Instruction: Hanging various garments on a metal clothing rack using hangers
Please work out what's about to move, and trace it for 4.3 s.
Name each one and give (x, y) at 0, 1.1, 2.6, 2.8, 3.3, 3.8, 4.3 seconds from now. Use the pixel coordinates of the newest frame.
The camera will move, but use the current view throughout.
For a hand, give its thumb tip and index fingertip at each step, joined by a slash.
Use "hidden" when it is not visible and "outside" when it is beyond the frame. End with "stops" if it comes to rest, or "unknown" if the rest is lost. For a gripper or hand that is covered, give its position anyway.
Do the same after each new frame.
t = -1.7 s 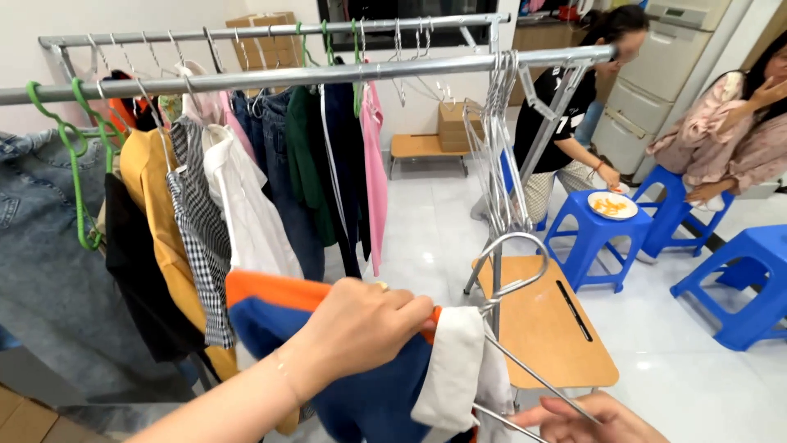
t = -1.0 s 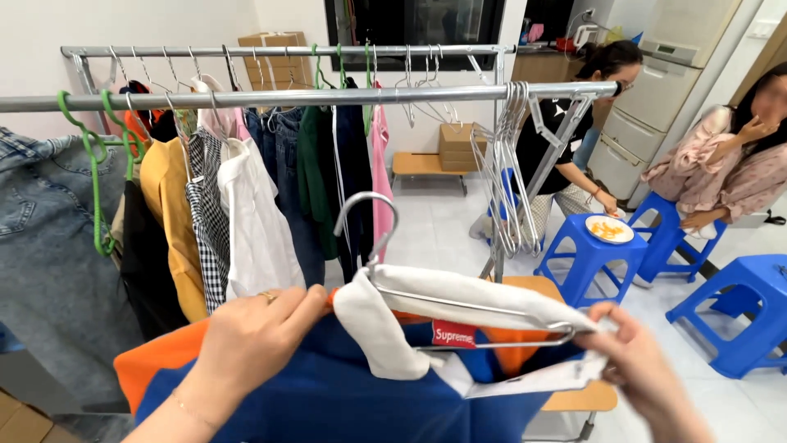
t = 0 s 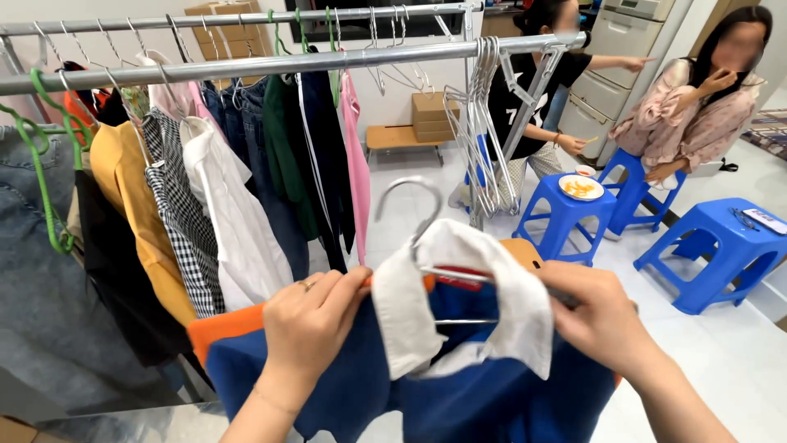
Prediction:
blue and orange polo shirt with white collar: (418, 369) (340, 255) (306, 282) stops
silver wire hanger: (418, 252) (249, 121) hidden hidden hidden hidden hidden
left hand: (363, 280)/(359, 271) (286, 197)/(302, 187) outside/(250, 422) outside unknown
right hand: (538, 293)/(525, 293) (302, 205)/(299, 197) (380, 375)/(370, 368) (348, 442)/(337, 435) outside outside outside

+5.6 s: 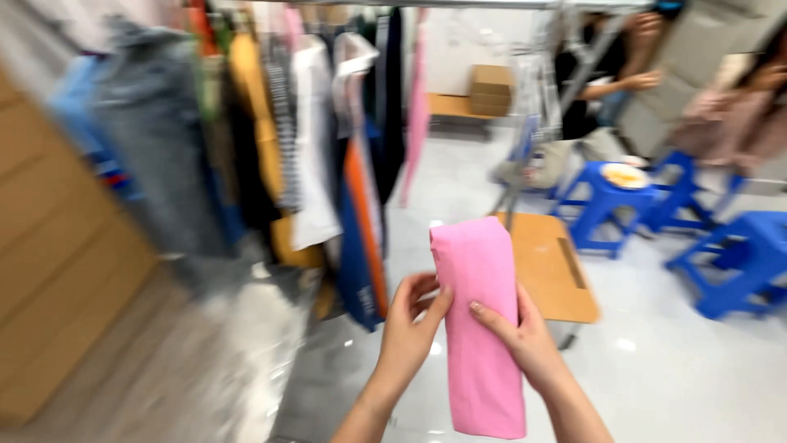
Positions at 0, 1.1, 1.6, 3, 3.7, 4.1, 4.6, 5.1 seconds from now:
pink cartoon T-shirt: (480, 326) (418, 218) (441, 219) (465, 216) (457, 211) (442, 216) (452, 229) (422, 203)
left hand: (446, 293)/(435, 280) (411, 211)/(400, 226) (435, 206)/(417, 225) (386, 194)/(400, 183) (393, 153)/(403, 151) (436, 278)/(423, 258) (423, 208)/(424, 218) (411, 116)/(415, 119)
right hand: (472, 306)/(482, 274) (406, 193)/(408, 184) (431, 215)/(418, 187) (556, 229)/(523, 216) (506, 185)/(493, 181) (462, 155)/(457, 153) (534, 165)/(530, 161) (447, 218)/(446, 225)

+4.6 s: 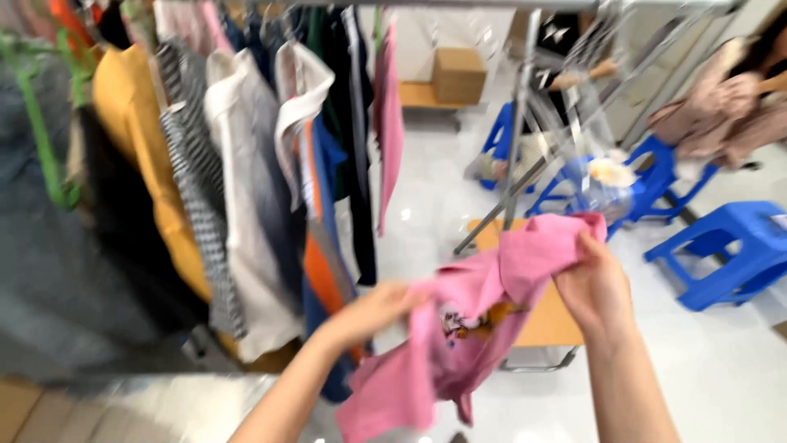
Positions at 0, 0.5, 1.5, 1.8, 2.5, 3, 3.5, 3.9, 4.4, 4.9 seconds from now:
pink cartoon T-shirt: (467, 320) (428, 302) (440, 315) (458, 294) (467, 289) (450, 270) (425, 226) (412, 255) (390, 257) (433, 267)
silver wire hanger: hidden hidden hidden hidden hidden (567, 105) (543, 87) (527, 209) (493, 256) (489, 241)
left hand: (426, 296)/(426, 305) (405, 177)/(413, 184) (443, 267)/(436, 302) (459, 231)/(487, 236) (422, 205)/(419, 215) (436, 187)/(447, 176) (403, 148)/(415, 144) (390, 163)/(390, 158) (367, 175)/(369, 165) (450, 242)/(486, 222)
right hand: (578, 230)/(569, 221) (465, 322)/(462, 322) (461, 241)/(445, 247) (490, 275)/(487, 233) (531, 282)/(511, 249) (586, 175)/(611, 161) (576, 164)/(587, 185) (586, 287)/(559, 277) (559, 332)/(538, 323) (535, 322)/(518, 310)

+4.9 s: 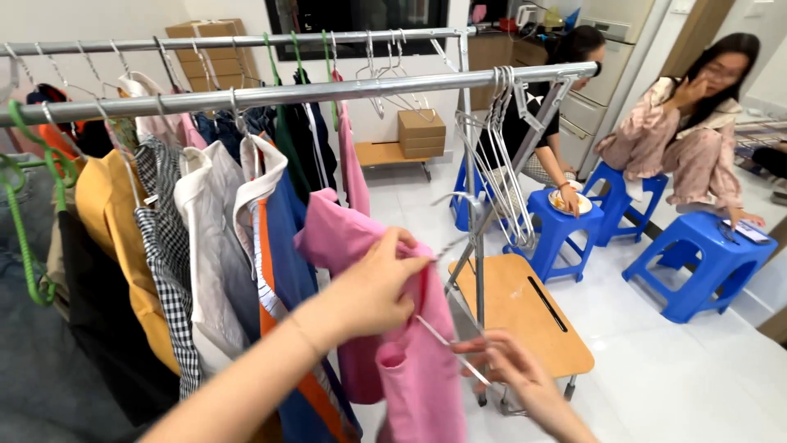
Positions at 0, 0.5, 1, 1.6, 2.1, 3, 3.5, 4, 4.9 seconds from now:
pink cartoon T-shirt: (387, 314) (426, 352) (369, 345) (400, 364) (449, 346) (409, 331) (352, 237) (335, 263) (335, 263)
silver wire hanger: (440, 283) (532, 306) (448, 279) (445, 305) (488, 284) (425, 276) (308, 147) (316, 162) (316, 162)
left hand: (399, 289)/(429, 267) (444, 278)/(403, 281) (362, 271)/(315, 283) (371, 307)/(333, 322) (420, 298)/(386, 308) (378, 306)/(354, 281) (347, 239)/(343, 228) (389, 305)/(363, 279) (487, 424)/(469, 393)
right hand: (491, 352)/(475, 343) (621, 340)/(548, 353) (532, 368)/(522, 364) (510, 351)/(530, 319) (542, 315)/(527, 301) (450, 342)/(443, 320) (325, 202)/(310, 179) (387, 284)/(387, 251) (685, 417)/(658, 386)

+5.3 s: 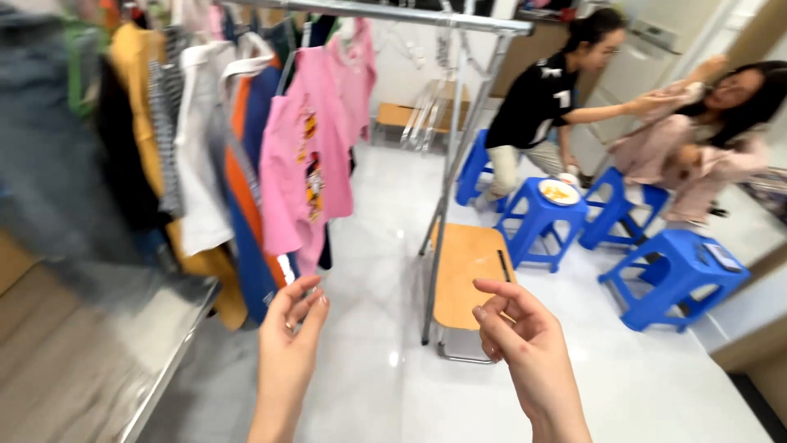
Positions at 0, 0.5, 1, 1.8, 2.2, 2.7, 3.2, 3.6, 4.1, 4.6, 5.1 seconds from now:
white garment: hidden outside outside outside outside outside outside (215, 374) (361, 280) (400, 257) (368, 238)
left hand: (323, 301)/(316, 286) outside unknown
right hand: (479, 312)/(476, 285) (251, 392)/(250, 352) outside outside outside outside outside/(169, 407) (372, 370)/(357, 342) (372, 262)/(361, 265) (452, 245)/(460, 241) (434, 200)/(431, 205)

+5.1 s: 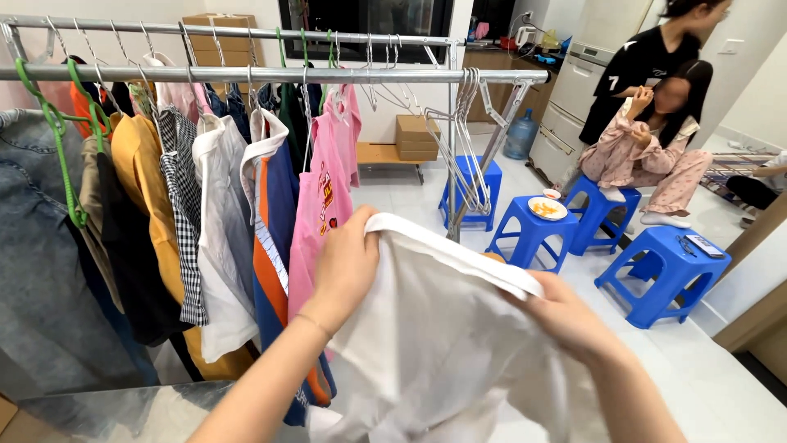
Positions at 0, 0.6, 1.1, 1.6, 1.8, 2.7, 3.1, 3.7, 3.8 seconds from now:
white garment: (443, 338) (435, 314) (410, 272) (480, 379) (505, 391) (473, 355) (438, 274) (401, 192) (398, 194)
left hand: (372, 235)/(379, 229) (452, 385)/(457, 363) (454, 155)/(468, 148) (515, 344)/(479, 314) outside/(474, 310) (448, 333)/(441, 291) (419, 268)/(418, 258) (396, 180)/(396, 188) (394, 181)/(395, 186)
right hand: (497, 278)/(489, 281) (435, 227)/(429, 216) (499, 414)/(514, 340) (501, 292)/(485, 297) (500, 310)/(470, 314) (470, 298)/(463, 297) (448, 260)/(443, 250) (487, 188)/(494, 176) (490, 182)/(497, 173)

